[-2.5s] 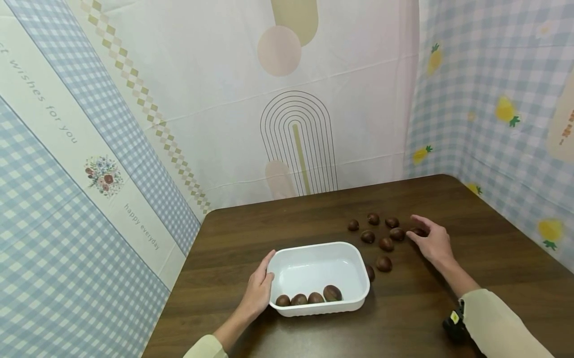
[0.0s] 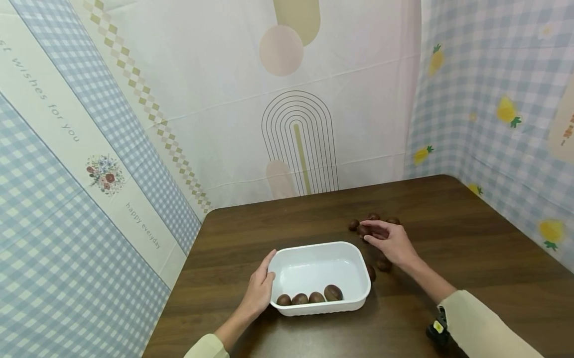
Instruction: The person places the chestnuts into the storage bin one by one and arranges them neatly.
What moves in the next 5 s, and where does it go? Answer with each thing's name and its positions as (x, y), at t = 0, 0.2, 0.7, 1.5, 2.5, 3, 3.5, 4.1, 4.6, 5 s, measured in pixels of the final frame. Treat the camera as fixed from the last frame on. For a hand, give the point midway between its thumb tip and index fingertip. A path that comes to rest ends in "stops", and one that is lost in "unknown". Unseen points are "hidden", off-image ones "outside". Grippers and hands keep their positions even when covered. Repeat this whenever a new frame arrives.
brown chestnut: (363, 230) (352, 233) (324, 242) (290, 273) (282, 289) stops
right hand: (365, 230) (356, 232) (327, 241) (291, 272) (284, 285) (299, 250) (359, 212) (396, 224) (398, 230) (397, 232)

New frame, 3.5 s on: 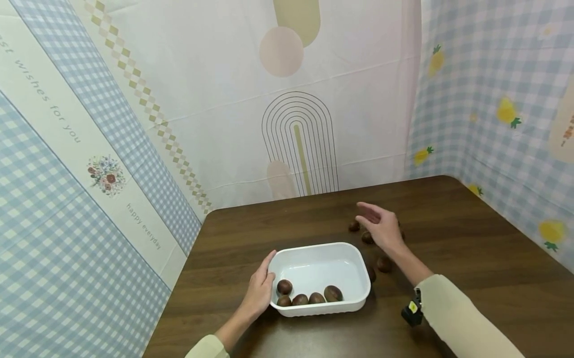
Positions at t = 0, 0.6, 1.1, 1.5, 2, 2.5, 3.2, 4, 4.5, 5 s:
brown chestnut: (397, 234) (397, 234) (397, 234) (397, 234) (396, 234) (399, 236) (373, 221) (330, 231) (309, 252) (299, 272)
right hand: (359, 211) (396, 222) (398, 228) (397, 230) (397, 230) (399, 232) (375, 219) (330, 231) (309, 251) (298, 270)

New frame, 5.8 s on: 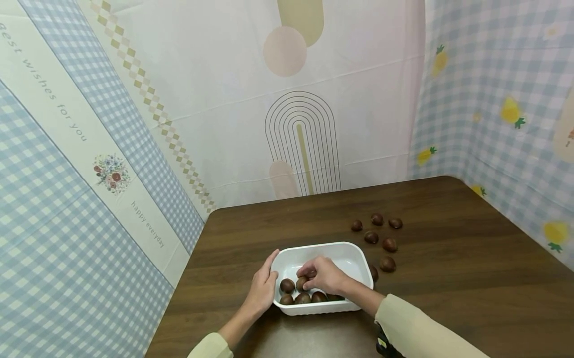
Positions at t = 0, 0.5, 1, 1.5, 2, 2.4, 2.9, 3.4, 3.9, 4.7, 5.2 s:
brown chestnut: (390, 245) (390, 245) (390, 245) (390, 245) (390, 245) (390, 245) (390, 243) (389, 243) (389, 243) (379, 225) (348, 230)
right hand: (303, 282) (301, 277) (323, 227) (371, 213) (393, 225) (390, 234) (388, 238) (388, 241) (389, 241) (378, 224) (347, 229)

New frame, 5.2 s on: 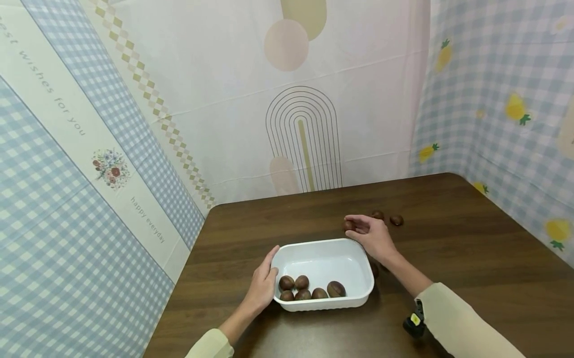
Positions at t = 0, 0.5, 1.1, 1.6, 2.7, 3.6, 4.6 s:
brown chestnut: (349, 226) (332, 234) (318, 251) (316, 264) (317, 278) stops
right hand: (349, 225) (331, 235) (317, 250) (315, 264) (316, 277) (350, 218) (392, 239)

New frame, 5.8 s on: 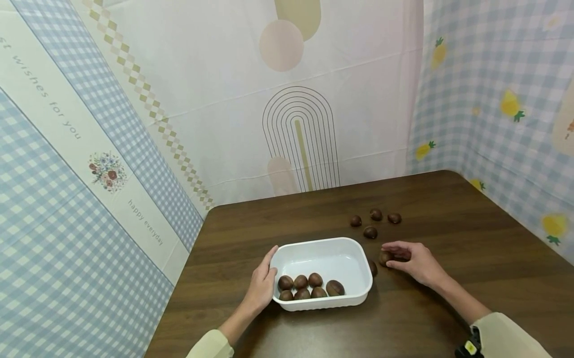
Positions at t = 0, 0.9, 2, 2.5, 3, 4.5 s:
brown chestnut: (386, 258) (371, 229) (316, 263) (314, 259) (314, 261) (320, 266)
right hand: (385, 254) (373, 227) (332, 248) (319, 257) (314, 262) (329, 261)

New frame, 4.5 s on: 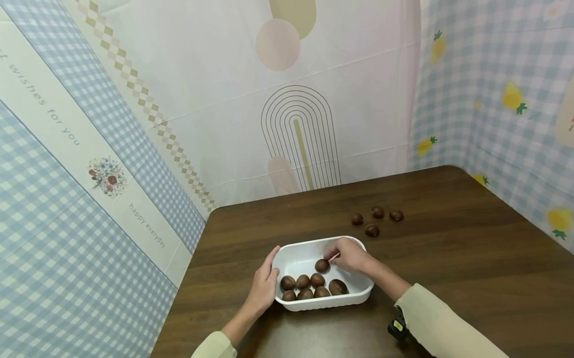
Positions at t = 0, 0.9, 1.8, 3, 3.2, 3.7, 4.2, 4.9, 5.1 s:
brown chestnut: (322, 266) (328, 266) (331, 276) stops
brown chestnut: (372, 231) (372, 231) (372, 231) (372, 231) (372, 232) (372, 232) (369, 226) (316, 224) (302, 237)
right hand: (331, 261) (327, 266) (331, 256) (375, 225) (374, 226) (373, 229) (371, 224) (317, 222) (304, 234)

